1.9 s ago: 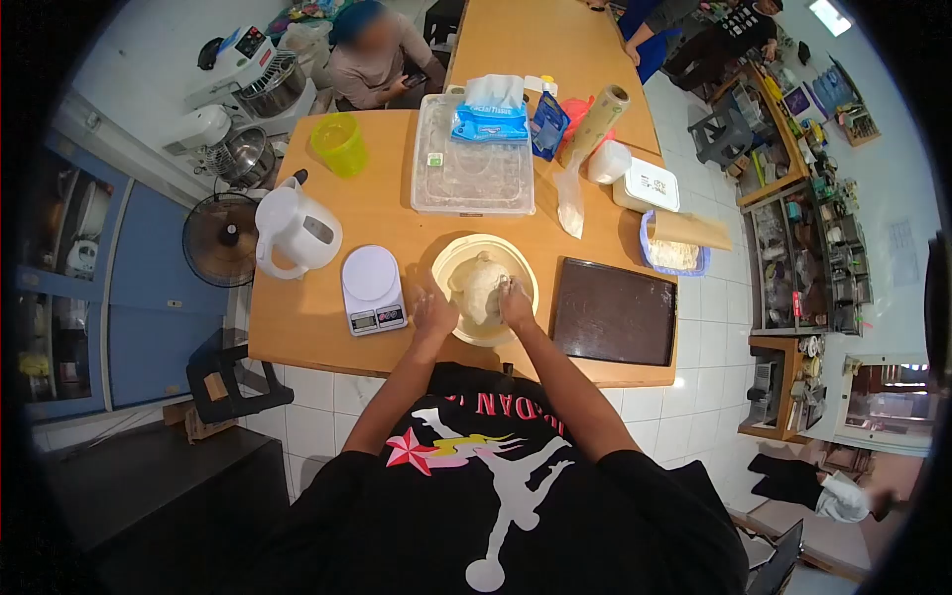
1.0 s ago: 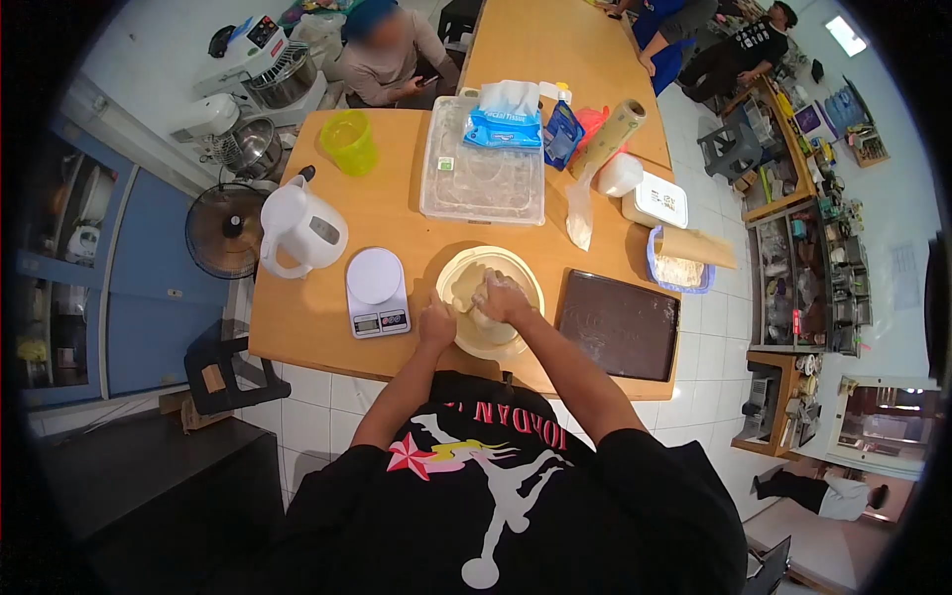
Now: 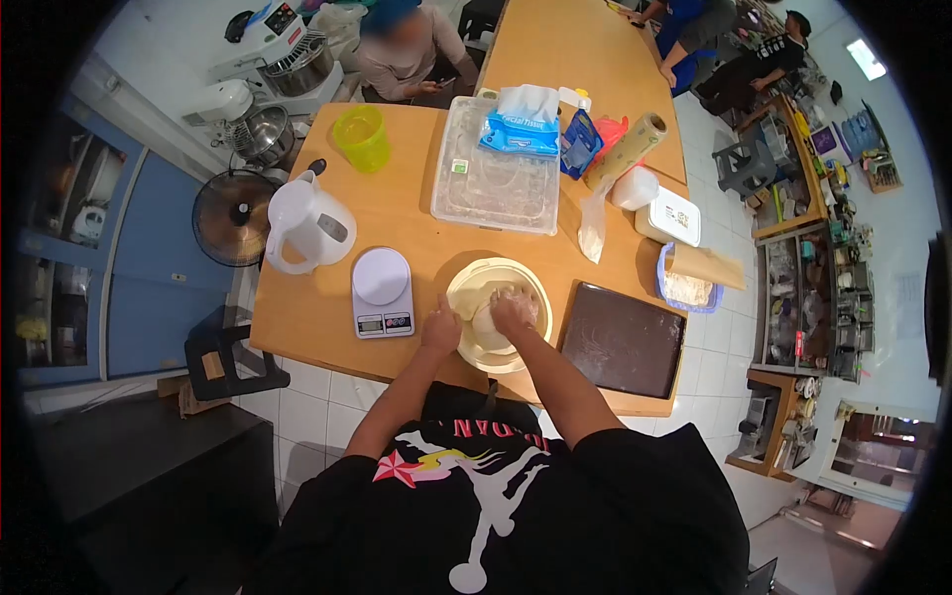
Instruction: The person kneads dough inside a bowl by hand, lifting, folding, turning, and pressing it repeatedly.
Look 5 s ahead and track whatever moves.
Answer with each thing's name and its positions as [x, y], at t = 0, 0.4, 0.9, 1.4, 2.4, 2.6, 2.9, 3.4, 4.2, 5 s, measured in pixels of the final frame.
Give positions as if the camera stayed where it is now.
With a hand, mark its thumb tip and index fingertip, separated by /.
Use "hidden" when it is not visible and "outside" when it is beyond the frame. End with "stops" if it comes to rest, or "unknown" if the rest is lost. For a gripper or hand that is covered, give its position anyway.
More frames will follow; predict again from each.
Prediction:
lump of pale dough: [497, 318] [491, 335] [490, 341] [488, 326] [481, 342] [481, 340] [484, 334] [488, 327] [501, 353] [493, 319]
right hand: [494, 293]/[503, 295] [487, 318]/[492, 313] [482, 334]/[491, 314] [484, 298]/[493, 301] [488, 329]/[500, 320] [488, 327]/[496, 326] [491, 306]/[498, 307] [473, 311]/[471, 303] [487, 345]/[494, 329] [467, 310]/[481, 293]

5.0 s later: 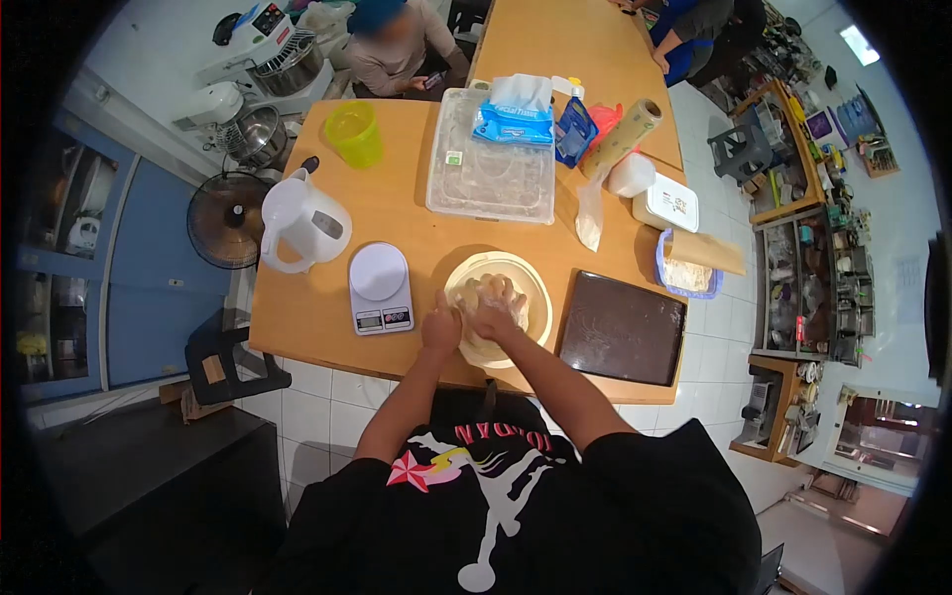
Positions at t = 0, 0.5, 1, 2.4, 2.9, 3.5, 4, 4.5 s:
lump of pale dough: [492, 311] [497, 326] [490, 337] [490, 338] [486, 326] [492, 334] [488, 337] [488, 319]
right hand: [466, 302]/[479, 285] [504, 287]/[506, 300] [478, 327]/[489, 319] [481, 327]/[500, 320] [482, 298]/[496, 297] [483, 322]/[496, 315] [479, 319]/[493, 312] [488, 291]/[496, 288]

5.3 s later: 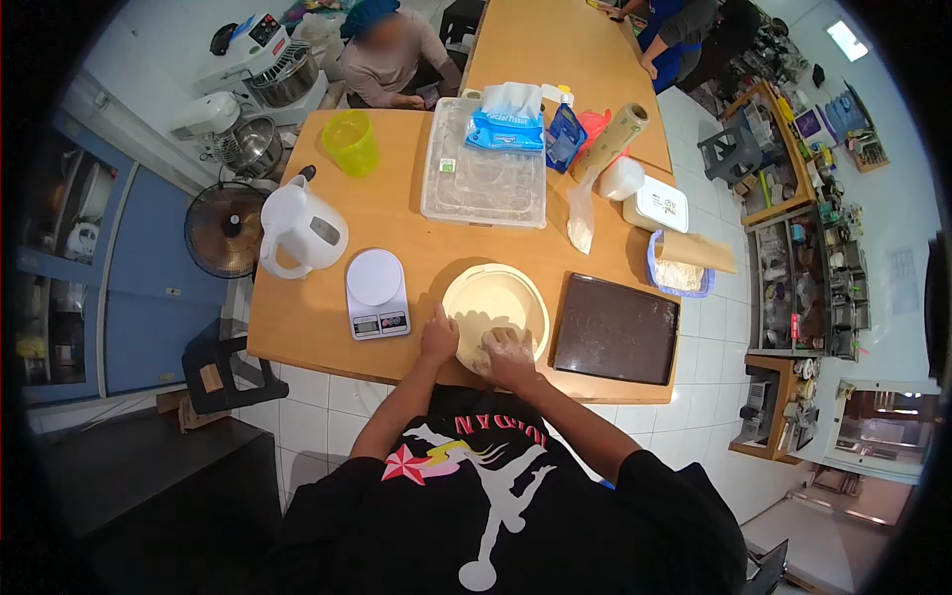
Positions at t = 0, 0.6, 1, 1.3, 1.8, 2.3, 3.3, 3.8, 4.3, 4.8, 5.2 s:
cream plastic mixing bowl: [495, 320] [494, 320] [493, 320] [494, 320] [495, 326] [498, 332] [484, 296] [483, 295] [483, 294] [484, 304] [485, 303]
lump of pale dough: [492, 353] [486, 342] [489, 322] [488, 320] [489, 347] [487, 347] [486, 324] [478, 307] [479, 301] [466, 308] [469, 306]
left hand: [452, 320]/[442, 309] [450, 318]/[437, 304] [452, 320]/[439, 305] [450, 318]/[439, 308] [453, 319]/[443, 309] [455, 323]/[445, 310] [440, 294]/[430, 289] [438, 297]/[428, 289] [439, 301]/[427, 291] stops
right hand: [481, 359]/[485, 336] [475, 328]/[483, 323] [482, 308]/[495, 295] [474, 304]/[485, 296] [483, 336]/[489, 317] [477, 321]/[489, 316] [476, 314]/[491, 307] [464, 293]/[474, 293] [481, 268]/[490, 279] [485, 331]/[490, 327] [468, 312]/[470, 309]

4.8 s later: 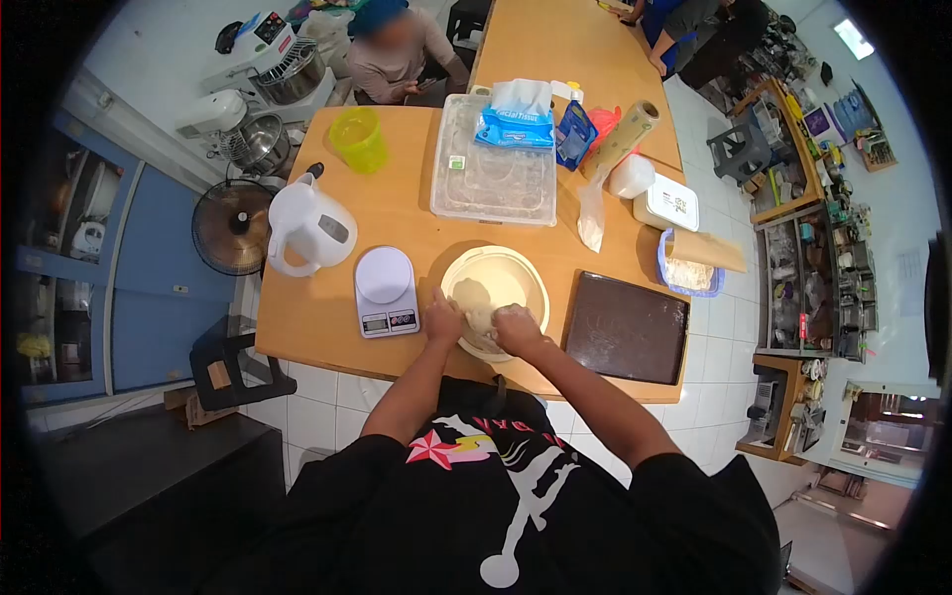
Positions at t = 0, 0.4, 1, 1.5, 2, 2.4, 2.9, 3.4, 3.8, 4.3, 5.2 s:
lump of pale dough: [476, 306] [479, 304] [480, 315] [476, 306] [474, 299] [477, 303] [477, 298] [480, 303] [479, 299] [496, 291] [485, 296]
left hand: [452, 301]/[438, 292] [451, 303]/[438, 291] [450, 300]/[439, 290] [451, 306]/[436, 294] [451, 305]/[437, 292] [451, 301]/[439, 289] [450, 306]/[438, 294] [450, 304]/[437, 289] [451, 303]/[439, 291] [455, 282]/[425, 272] [468, 269]/[462, 268]
right hand: [495, 329]/[500, 326] [478, 310]/[480, 307] [499, 346]/[507, 319] [471, 304]/[475, 301] [469, 298]/[471, 290] [476, 352]/[467, 328] [467, 327]/[467, 315] [480, 308]/[513, 288] [478, 304]/[497, 294] [507, 310]/[513, 286] [491, 293]/[503, 279]

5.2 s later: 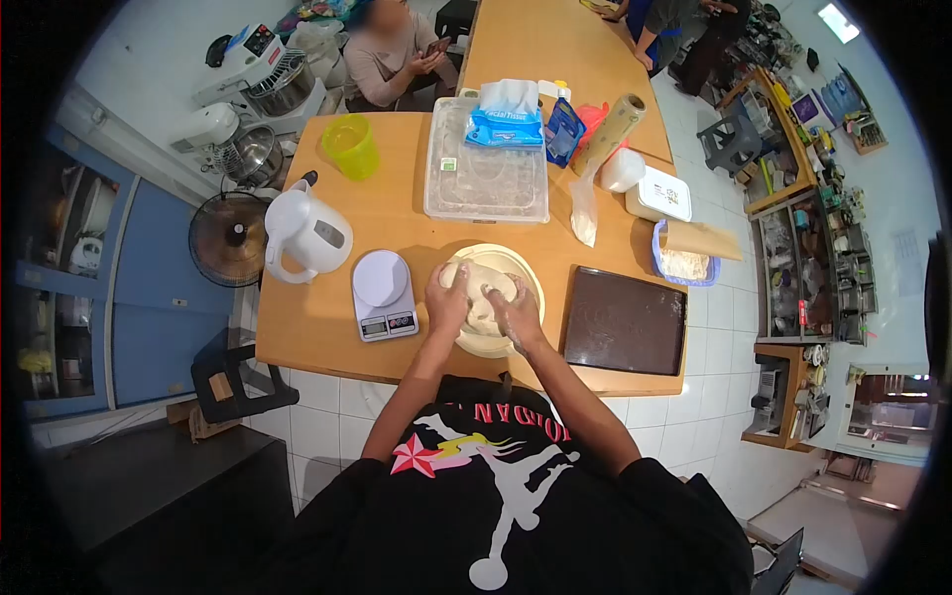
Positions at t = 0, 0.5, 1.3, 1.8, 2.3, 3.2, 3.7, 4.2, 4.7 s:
lump of pale dough: [480, 293] [474, 305] [491, 302] [482, 284] [490, 288] [497, 313] [499, 322] [468, 298] [500, 294]
left hand: [463, 267]/[457, 267] [446, 256]/[449, 260] [452, 267]/[493, 260] [446, 266]/[444, 262] [471, 246]/[468, 250] [482, 260]/[497, 275] [484, 272]/[516, 272] [434, 274]/[466, 266] [501, 272]/[493, 264]
right hand: [486, 289]/[498, 275] [486, 325]/[488, 305] [515, 272]/[530, 254] [483, 301]/[504, 275] [489, 295]/[506, 272] [549, 264]/[528, 258] [516, 247]/[531, 229] [491, 293]/[495, 278] [507, 280]/[510, 271]

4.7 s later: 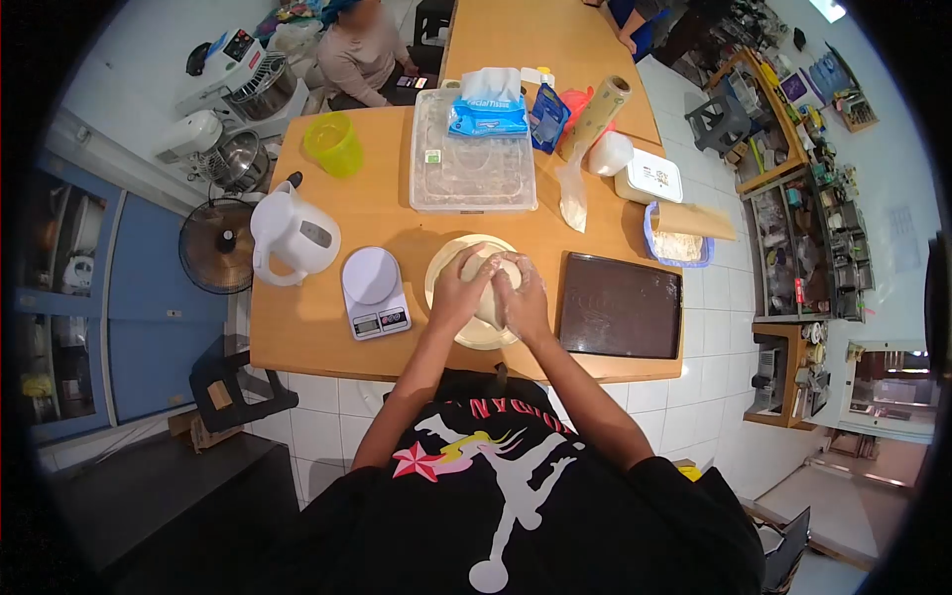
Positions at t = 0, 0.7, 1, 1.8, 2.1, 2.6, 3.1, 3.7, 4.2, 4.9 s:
lump of pale dough: [489, 284] [485, 308] [483, 312] [463, 292] [467, 297] [478, 312] [467, 298] [485, 284] [479, 286] [482, 302]
left hand: [489, 262]/[482, 254] [458, 268]/[461, 283] [455, 261]/[468, 267] [429, 265]/[455, 260] [427, 259]/[475, 254] [445, 254]/[474, 242] [421, 264]/[464, 252] [473, 253]/[475, 244] [447, 255]/[462, 255] [440, 248]/[458, 265]
right hand: [496, 270]/[499, 260] [504, 244]/[491, 260] [497, 255]/[485, 276] [502, 270]/[485, 266] [488, 256]/[483, 268] [491, 252]/[469, 273] [498, 233]/[487, 234] [483, 300]/[503, 259] [495, 266]/[500, 259] [501, 261]/[472, 273]

